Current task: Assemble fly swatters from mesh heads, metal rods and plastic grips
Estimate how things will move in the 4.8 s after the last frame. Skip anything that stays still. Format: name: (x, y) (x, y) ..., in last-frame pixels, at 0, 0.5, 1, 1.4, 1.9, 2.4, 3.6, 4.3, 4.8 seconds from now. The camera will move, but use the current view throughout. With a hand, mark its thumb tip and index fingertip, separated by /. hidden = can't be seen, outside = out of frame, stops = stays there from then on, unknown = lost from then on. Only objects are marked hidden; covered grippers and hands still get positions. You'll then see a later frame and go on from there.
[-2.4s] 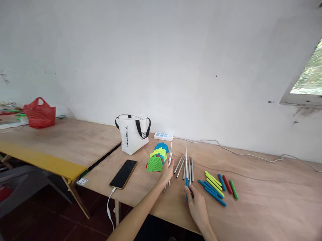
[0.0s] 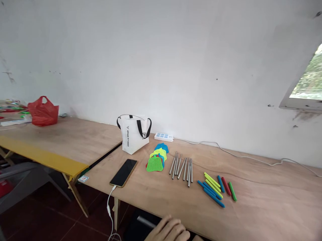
metal rod: (156, 226) (149, 220) (143, 214) (179, 179) (180, 167) (177, 172) stops
blue plastic grip: hidden hidden (230, 223) (199, 187) (203, 182) (204, 188) stops

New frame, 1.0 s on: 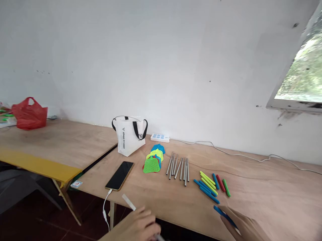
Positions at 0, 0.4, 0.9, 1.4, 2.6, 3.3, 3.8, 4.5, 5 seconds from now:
bunch of metal rods: (183, 169) (183, 169) (183, 169) (183, 169) (183, 172) (183, 173) (183, 172) (182, 170) (176, 167)
metal rod: (141, 216) (176, 178) (176, 166) (174, 171) (174, 173) (174, 173) (175, 173) hidden hidden
blue plastic grip: (225, 216) (196, 184) (199, 179) (200, 185) stops
left hand: (150, 234)/(157, 237) (172, 171)/(178, 175) (170, 176)/(174, 176) (170, 189)/(173, 191) (172, 193)/(177, 188) (170, 190)/(176, 193) (172, 186)/(172, 186) (177, 168)/(177, 165) (174, 168)/(175, 165)
right hand: (222, 219)/(215, 209) (198, 186)/(194, 183) (200, 180)/(197, 174) (199, 195)/(194, 188) (173, 159)/(175, 154) (175, 160)/(178, 156) (177, 160)/(179, 156) (184, 166)/(185, 162) (180, 167)/(177, 164)

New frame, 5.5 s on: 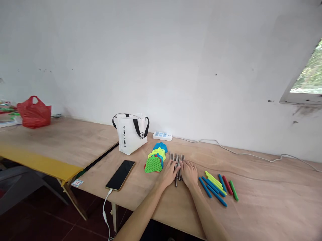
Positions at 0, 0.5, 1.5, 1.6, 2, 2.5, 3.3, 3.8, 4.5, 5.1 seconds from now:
bunch of yellow plastic grips: (215, 183) (215, 183) (215, 183) (215, 183) (215, 183) (215, 183) (215, 183) (215, 183) (215, 183) (209, 178)
left hand: (179, 167)/(178, 165) (181, 177)/(179, 167) (186, 185)/(183, 171) (185, 185)/(183, 171) (185, 187)/(182, 166) (186, 185)/(183, 168) (186, 191)/(186, 173) (184, 184)/(185, 173) stops
right hand: (181, 163)/(180, 163) (179, 165)/(177, 166) (183, 165)/(180, 166) (183, 165)/(181, 166) (182, 166)/(179, 165) (181, 165)/(179, 167) (186, 168)/(181, 166) (184, 167)/(179, 165) (230, 180)/(225, 175) (212, 200)/(206, 180)

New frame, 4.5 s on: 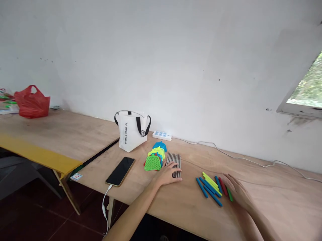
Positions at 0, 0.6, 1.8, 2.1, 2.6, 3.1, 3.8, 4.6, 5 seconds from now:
bunch of blue plastic grips: (211, 191) (209, 190) (190, 169) (192, 172) (191, 172) (193, 172) (187, 169) stops
blue plastic grip: (202, 187) (202, 187) (187, 170) (186, 167) (182, 166) (182, 166) (182, 166) hidden hidden
bunch of yellow plastic grips: (211, 183) (206, 178) (195, 166) (196, 166) (195, 167) (193, 167) stops
red plastic grip: (223, 187) hidden (203, 172) hidden hidden hidden hidden hidden hidden
green plastic grip: (229, 193) hidden (211, 180) hidden hidden hidden (209, 174) hidden hidden
left hand: (182, 181)/(182, 173) (182, 181)/(182, 172) (182, 180)/(181, 172) (182, 180)/(182, 172) (182, 181)/(182, 172) (181, 180)/(182, 172) (181, 180)/(182, 172) (190, 179)/(189, 166) (193, 177)/(189, 164)
right hand: (225, 181)/(220, 176) (207, 200)/(202, 180) (184, 171)/(185, 163) (192, 172)/(191, 163) (188, 175)/(186, 167) (192, 167)/(189, 160) (193, 173)/(187, 166) (199, 170)/(199, 162) (193, 165)/(191, 161)

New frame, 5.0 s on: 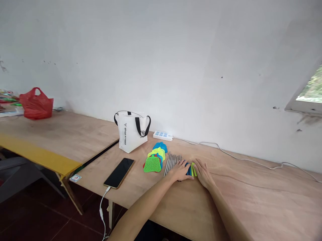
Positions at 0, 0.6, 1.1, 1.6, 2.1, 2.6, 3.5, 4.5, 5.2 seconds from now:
bunch of blue plastic grips: (189, 170) (189, 169) (188, 170) (184, 169) (184, 170) (185, 170) (184, 170) (184, 167) (185, 165)
left hand: (194, 179)/(191, 165) (198, 180)/(193, 168) (194, 181)/(193, 168) (184, 186)/(184, 169) (185, 182)/(185, 168) (182, 174)/(181, 168) (180, 175)/(178, 167) (184, 179)/(184, 167) (186, 176)/(186, 164)
right hand: (195, 166)/(192, 162) (193, 167)/(191, 163) (190, 170)/(187, 163) (184, 170)/(182, 162) (185, 170)/(183, 162) (185, 172)/(185, 163) (181, 174)/(179, 165) (185, 169)/(184, 161) (187, 167)/(185, 160)

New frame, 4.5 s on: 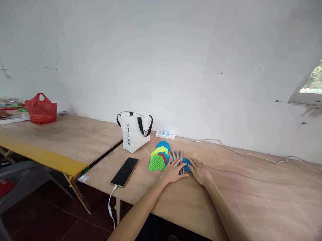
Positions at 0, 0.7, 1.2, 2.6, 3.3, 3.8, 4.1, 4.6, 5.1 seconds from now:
left hand: (189, 176)/(187, 164) (190, 173)/(190, 161) (190, 169)/(189, 162) (182, 183)/(182, 174) (185, 181)/(186, 173) (186, 180)/(187, 174) (181, 175)/(180, 177) (178, 174)/(176, 175) (175, 185)/(176, 179)
right hand: (189, 166)/(188, 159) (190, 164)/(188, 158) (199, 162)/(196, 156) (190, 195)/(185, 186) stops

